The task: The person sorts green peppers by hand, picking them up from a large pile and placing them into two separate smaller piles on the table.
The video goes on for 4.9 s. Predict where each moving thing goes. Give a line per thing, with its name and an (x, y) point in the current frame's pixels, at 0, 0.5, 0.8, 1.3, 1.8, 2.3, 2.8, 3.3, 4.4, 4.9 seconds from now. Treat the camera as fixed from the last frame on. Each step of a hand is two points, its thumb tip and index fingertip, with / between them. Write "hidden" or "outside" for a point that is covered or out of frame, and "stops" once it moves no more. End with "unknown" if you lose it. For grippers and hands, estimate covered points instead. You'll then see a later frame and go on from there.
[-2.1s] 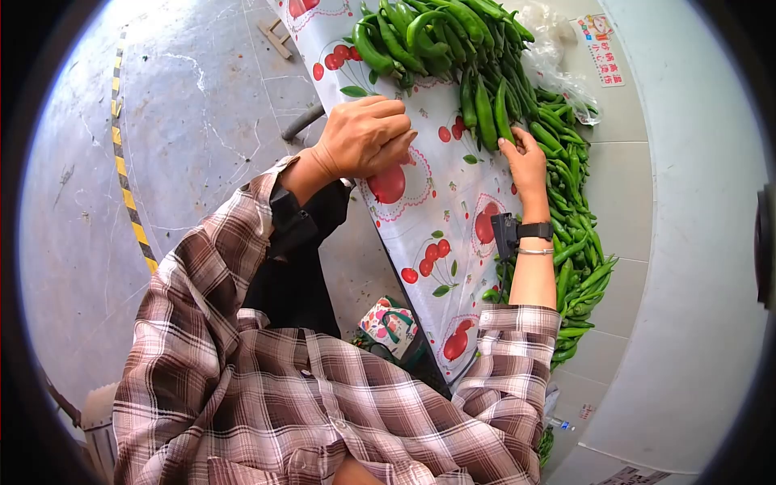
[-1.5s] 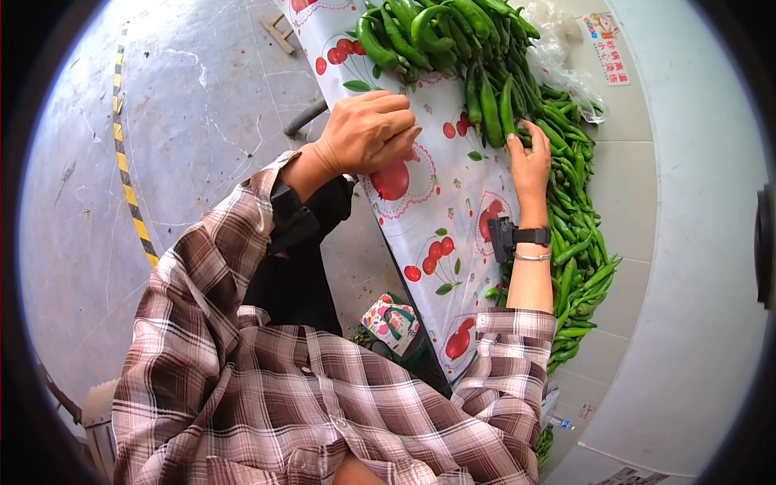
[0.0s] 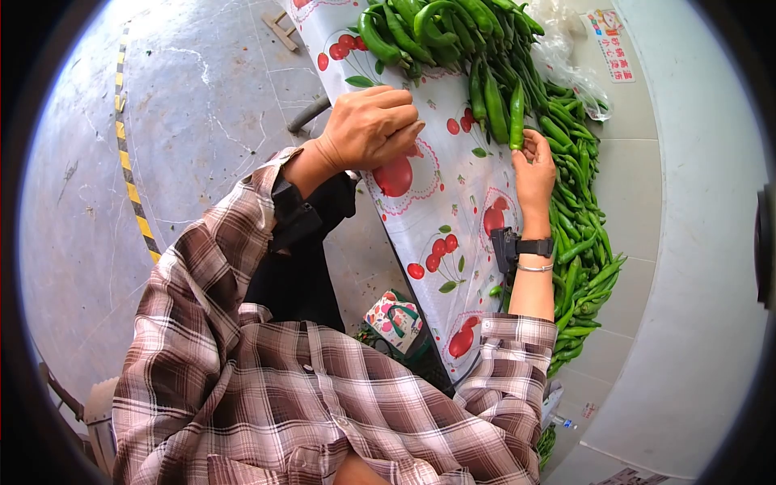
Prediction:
right hand: (515, 151)/(524, 132) (514, 151)/(524, 133) (513, 154)/(525, 135) (511, 156)/(523, 135) (512, 161)/(525, 141) (507, 166)/(517, 148) (506, 167)/(517, 149) unknown

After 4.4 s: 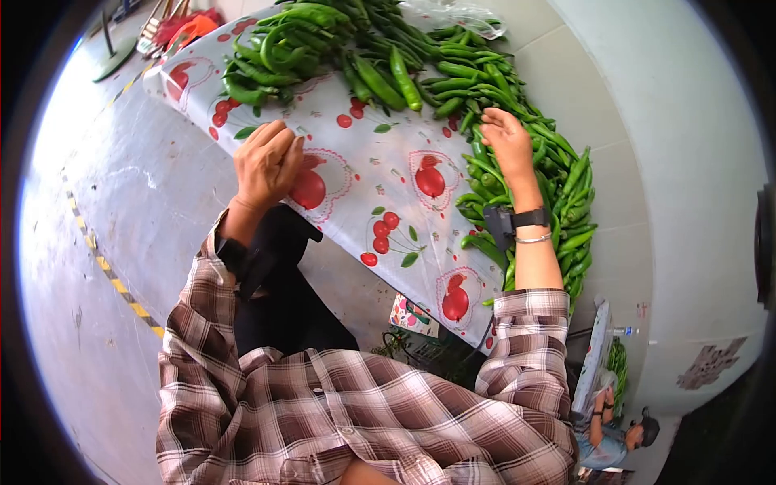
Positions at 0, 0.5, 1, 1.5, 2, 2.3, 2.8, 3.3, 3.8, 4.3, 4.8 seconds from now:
pair of large green peppers: hidden hidden hidden hidden hidden hidden (589, 204) (608, 183) (391, 106) (362, 102) (360, 102)
right hand: (483, 126)/(485, 112) (544, 168)/(550, 161) (527, 163)/(552, 143) (586, 174)/(588, 182) (585, 202)/(586, 209) (581, 204)/(584, 202) (581, 200)/(590, 197) (604, 184)/(608, 183) (393, 122)/(396, 105) (361, 113)/(356, 87) (363, 97)/(360, 76)

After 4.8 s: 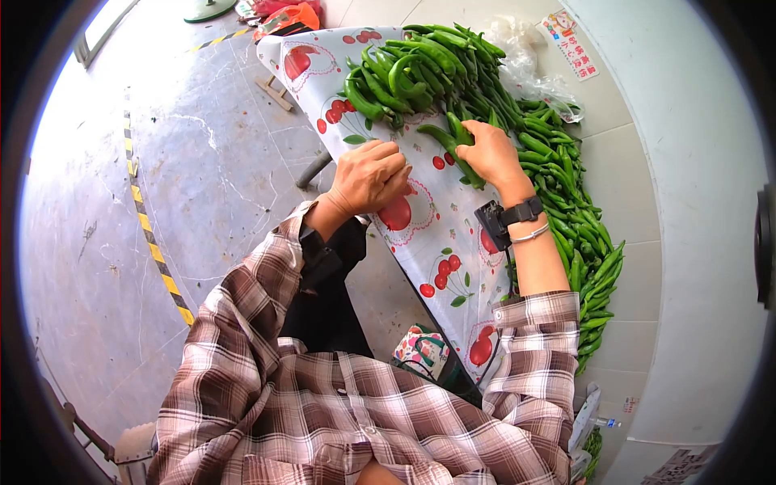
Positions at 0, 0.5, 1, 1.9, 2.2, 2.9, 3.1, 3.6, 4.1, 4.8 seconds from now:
light green pointed pepper: (493, 120) (493, 120) (497, 141) (480, 131) stops
right hand: (462, 148)/(464, 128) (502, 141)/(510, 133) (493, 154)/(499, 153) (494, 145)/(488, 145) (469, 141)/(449, 151) (444, 211)/(425, 227) (424, 242)/(411, 250) (349, 303)/(349, 297) (340, 301)/(334, 292) (342, 303)/(334, 294)

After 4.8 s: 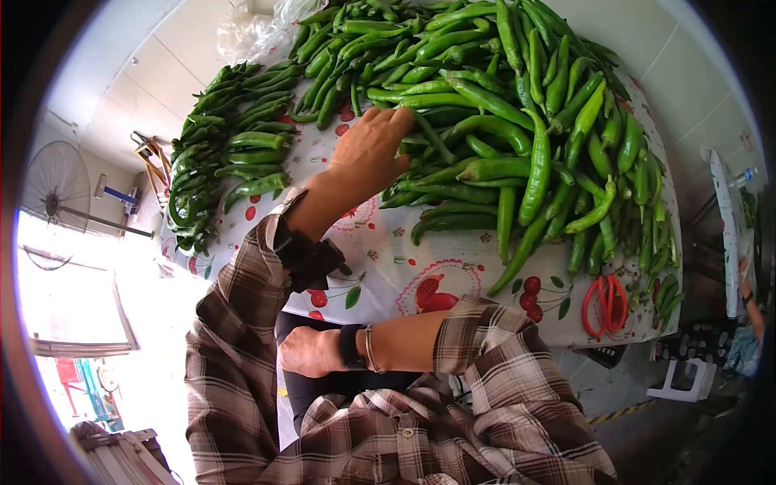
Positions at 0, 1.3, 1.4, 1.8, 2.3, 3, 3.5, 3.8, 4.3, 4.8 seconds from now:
slender dark green pepper: (432, 136) (354, 210) (355, 210) (343, 190) (351, 215) (335, 253) (333, 225) (344, 239) (253, 229) (253, 227)
thick green pepper: (418, 141) (369, 165) (370, 165) (364, 175) (365, 169) (361, 175) (369, 172) (338, 187) (257, 212) (257, 213)
left hand: (404, 154)/(403, 125) (346, 208)/(364, 185) (350, 201)/(367, 171) (342, 188)/(336, 143) (343, 210)/(363, 189) (323, 230)/(345, 219) (336, 205)/(367, 201) (334, 220)/(357, 207) (242, 228)/(249, 205) (249, 236)/(254, 195)
right hand: (304, 363)/(297, 359) (308, 361)/(304, 357) (311, 361)/(303, 357) (312, 360)/(303, 356) (309, 359)/(307, 355) (310, 360)/(310, 356) stops

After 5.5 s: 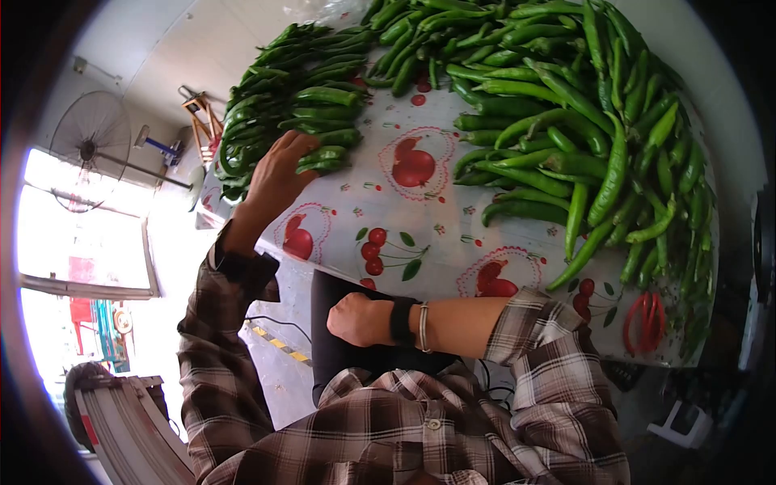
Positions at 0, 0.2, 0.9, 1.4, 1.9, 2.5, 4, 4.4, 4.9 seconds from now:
thick green pepper: (323, 155) (326, 155) (296, 161) stops
handful of green peppers: (485, 137) (485, 137) (495, 140) (498, 143) (495, 148) (504, 152) (444, 183) stops
short dark green pepper: hidden hidden hidden hidden hidden hidden (378, 110) (380, 106) (366, 133)
long dark green pepper: hidden hidden hidden hidden hidden hidden (394, 173) (378, 170) (383, 172)
left hand: (313, 176)/(316, 145) (317, 178)/(322, 141) (480, 184)/(477, 110) (485, 190)/(498, 116) (471, 186)/(494, 121) (476, 183)/(502, 116) (374, 155)/(378, 130) (367, 141)/(383, 123) (368, 166)/(376, 141)

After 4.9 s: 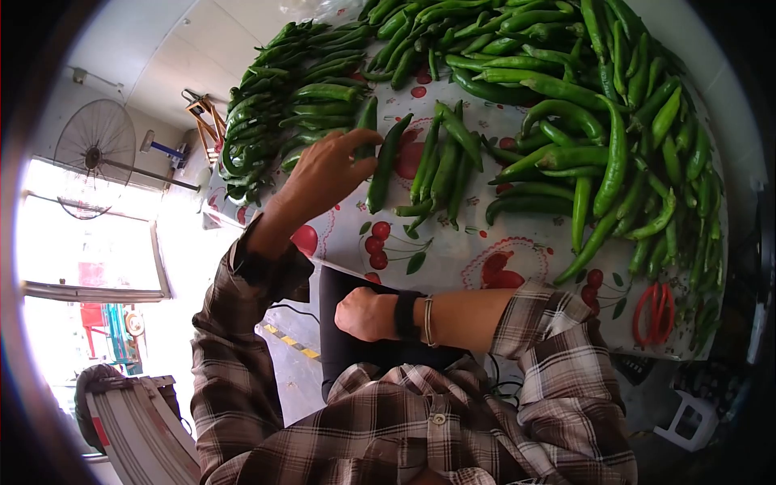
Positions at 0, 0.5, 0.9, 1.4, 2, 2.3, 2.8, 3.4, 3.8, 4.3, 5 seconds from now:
short dark green pepper: (365, 127) (381, 150) (367, 166) (364, 183) (318, 211) (308, 193) (290, 181) (282, 187) (272, 175) stops
long dark green pepper: (384, 165) (402, 169) (397, 180) (393, 192) (322, 196) (312, 183) (293, 173) (286, 182) (269, 166) stops
thin bent light green pepper: (426, 158) (426, 158) (426, 158) (426, 158) (426, 158) (426, 158) (426, 158) (426, 158) (421, 172) (387, 145) (393, 189)
small light green pepper: (461, 135) (461, 135) (461, 135) (461, 135) (461, 135) (461, 135) (461, 135) (461, 135) (461, 135) (461, 135) (453, 97)
left hand: (368, 159)/(376, 135) (360, 187)/(405, 160) (371, 190)/(406, 173) (386, 212)/(408, 190) (318, 224)/(319, 185) (307, 204)/(311, 169) (287, 188)/(295, 157) (289, 194)/(301, 154) (402, 179)/(427, 161) (384, 157)/(385, 136) (461, 117)/(432, 91)

